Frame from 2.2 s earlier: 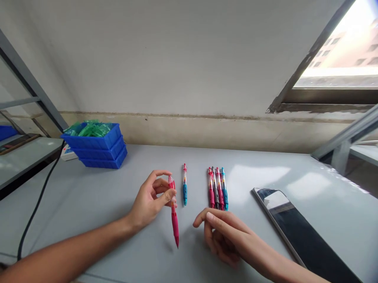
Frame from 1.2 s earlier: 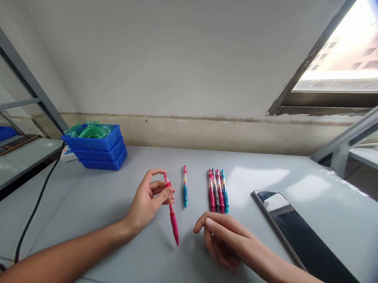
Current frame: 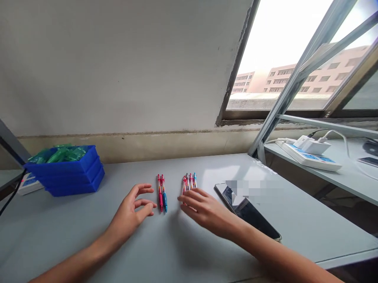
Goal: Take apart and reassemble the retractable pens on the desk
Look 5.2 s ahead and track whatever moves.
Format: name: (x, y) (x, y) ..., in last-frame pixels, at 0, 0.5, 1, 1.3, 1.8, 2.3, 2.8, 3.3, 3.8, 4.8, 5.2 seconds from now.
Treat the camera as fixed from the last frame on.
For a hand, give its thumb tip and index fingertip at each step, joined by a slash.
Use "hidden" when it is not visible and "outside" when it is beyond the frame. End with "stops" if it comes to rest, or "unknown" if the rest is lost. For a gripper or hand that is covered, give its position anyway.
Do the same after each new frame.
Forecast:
red retractable pen: (184, 188) (168, 212) (161, 222) (164, 221) (164, 219) (162, 221) (163, 220) (162, 218) (163, 216) (166, 215) (168, 220)
left hand: (154, 202)/(152, 189) (160, 217)/(159, 208) (155, 214)/(149, 223) (155, 214)/(150, 217) (155, 212)/(151, 218) (149, 214)/(147, 216) (149, 213)/(148, 216) (149, 213)/(146, 215) (141, 207)/(138, 209) (155, 214)/(150, 222) (161, 218)/(157, 225)
right hand: (186, 207)/(183, 215) (190, 201)/(194, 207) (178, 226)/(174, 243) (178, 232)/(171, 232) (177, 230)/(173, 233) (178, 228)/(185, 238) (180, 222)/(183, 239) (181, 223)/(180, 226) (185, 229)/(192, 225) (181, 222)/(184, 221) (184, 215)/(187, 239)

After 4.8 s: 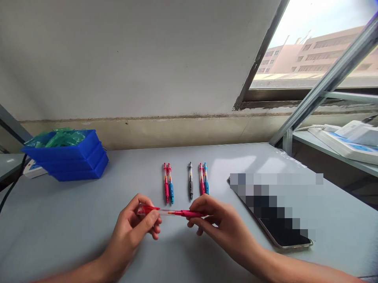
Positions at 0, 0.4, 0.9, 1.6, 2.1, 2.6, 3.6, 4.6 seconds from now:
red retractable pen: (171, 212) (173, 218) (168, 211) (170, 215) (169, 212) (156, 200) (157, 214) (155, 184)
left hand: (159, 208)/(153, 216) (165, 213)/(161, 220) (160, 206)/(155, 216) (161, 213)/(157, 213) (163, 210)/(158, 211) (152, 189)/(152, 191) (161, 191)/(151, 179) (159, 167)/(155, 159)
right hand: (189, 218)/(192, 216) (192, 210)/(195, 237) (189, 220)/(191, 222) (190, 209)/(207, 235) (190, 212)/(209, 239) (191, 199)/(177, 216) (196, 188)/(176, 214) (194, 193)/(179, 221)

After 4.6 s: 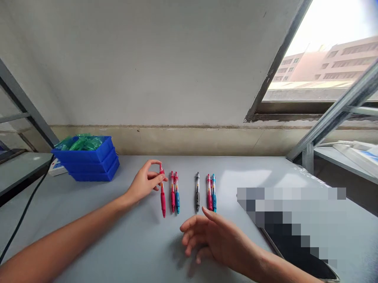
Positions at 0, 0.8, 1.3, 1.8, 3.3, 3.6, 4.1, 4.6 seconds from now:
black retractable pen: (197, 192) (197, 192) (199, 192) (174, 214) (172, 217) (173, 213) (174, 210) (174, 219)
left hand: (167, 175)/(163, 167) (169, 202)/(167, 187) (167, 213)/(165, 195) (164, 204)/(166, 205) (160, 203)/(164, 210) (152, 197)/(156, 203) (145, 191)/(148, 197) (166, 212)/(168, 214)
right hand: (201, 205)/(184, 232) (210, 208)/(191, 200) (204, 203)/(198, 210) (199, 219)/(192, 219) (195, 217)/(195, 237) (200, 229)/(207, 228) (208, 226)/(213, 225) (193, 233)/(203, 237)

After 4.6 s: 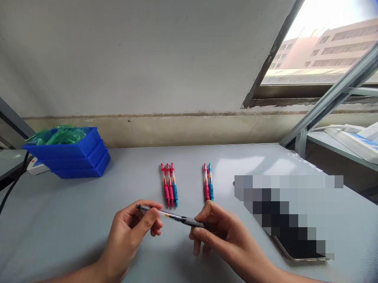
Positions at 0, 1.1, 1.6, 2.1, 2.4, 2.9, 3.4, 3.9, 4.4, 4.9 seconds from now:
black retractable pen: (170, 215) (172, 213) (170, 215) (158, 216) (157, 223) (158, 224) (156, 218) (154, 209) (161, 185) (161, 184)
left hand: (160, 209)/(163, 210) (158, 204)/(162, 207) (158, 205)/(162, 210) (155, 193)/(151, 175) (157, 195)/(152, 185) (159, 193)/(151, 184) (155, 189)/(147, 180) (151, 181)/(145, 174) (160, 167)/(160, 162) (158, 213)/(160, 199)
right hand: (191, 229)/(201, 231) (191, 222)/(193, 224) (194, 223)/(209, 248) (189, 223)/(183, 238) (189, 223)/(180, 231) (188, 224)/(179, 233) (188, 225)/(181, 233) (188, 226)/(180, 236) (216, 231)/(203, 223) (299, 231)/(297, 202)

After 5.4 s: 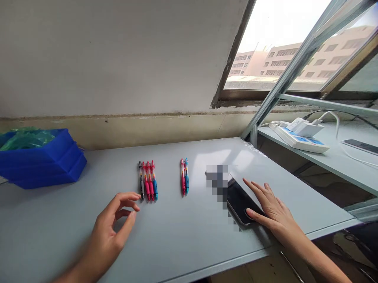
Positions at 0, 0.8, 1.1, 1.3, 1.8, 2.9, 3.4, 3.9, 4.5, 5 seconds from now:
red retractable pen: (182, 176) (182, 176) (181, 175) (181, 174) (182, 178) (151, 214) (151, 209) (152, 206) (151, 208) (157, 203)
left hand: (133, 210)/(139, 202) (134, 215)/(142, 210) (133, 213)/(141, 210) (134, 214)/(142, 211) (134, 209)/(138, 204) (139, 212)/(133, 220) (139, 209)/(139, 209) (137, 209)/(137, 214) (133, 208)/(134, 213) (125, 206)/(124, 213)
right hand: (246, 204)/(245, 181) (195, 194)/(176, 184) (186, 193)/(177, 194) (186, 195)/(179, 199) (187, 183)/(182, 185) (167, 210)/(168, 231) (168, 209)/(167, 227) (170, 208)/(175, 216) (170, 208)/(174, 210) (180, 201)/(186, 204)

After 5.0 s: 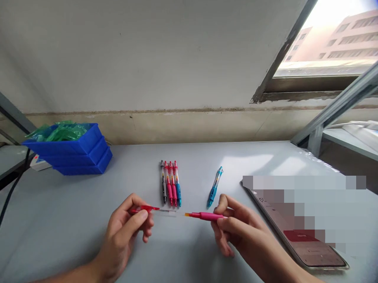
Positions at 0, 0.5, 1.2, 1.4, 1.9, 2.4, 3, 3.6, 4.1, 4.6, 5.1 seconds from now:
red retractable pen: (184, 214) (187, 217) (176, 232) (174, 224) (175, 226) (174, 221) (156, 212) (158, 219) (154, 218) (153, 219) (153, 189)
left hand: (149, 211)/(146, 217) (145, 207)/(143, 214) (163, 226)/(157, 235) (160, 222)/(155, 230) (162, 223)/(158, 229) (165, 222)/(158, 223) (153, 192)/(151, 177) (158, 196)/(149, 184) (155, 193)/(147, 180) (154, 192)/(146, 182) (156, 168)/(149, 160)
right hand: (213, 217)/(221, 221) (219, 224)/(227, 224) (202, 222)/(201, 244) (204, 226)/(205, 231) (202, 225)/(219, 261) (203, 222)/(217, 258) (195, 219)/(204, 248) (193, 222)/(203, 248) (192, 222)/(204, 247) (194, 226)/(204, 249) (194, 222)/(203, 245)

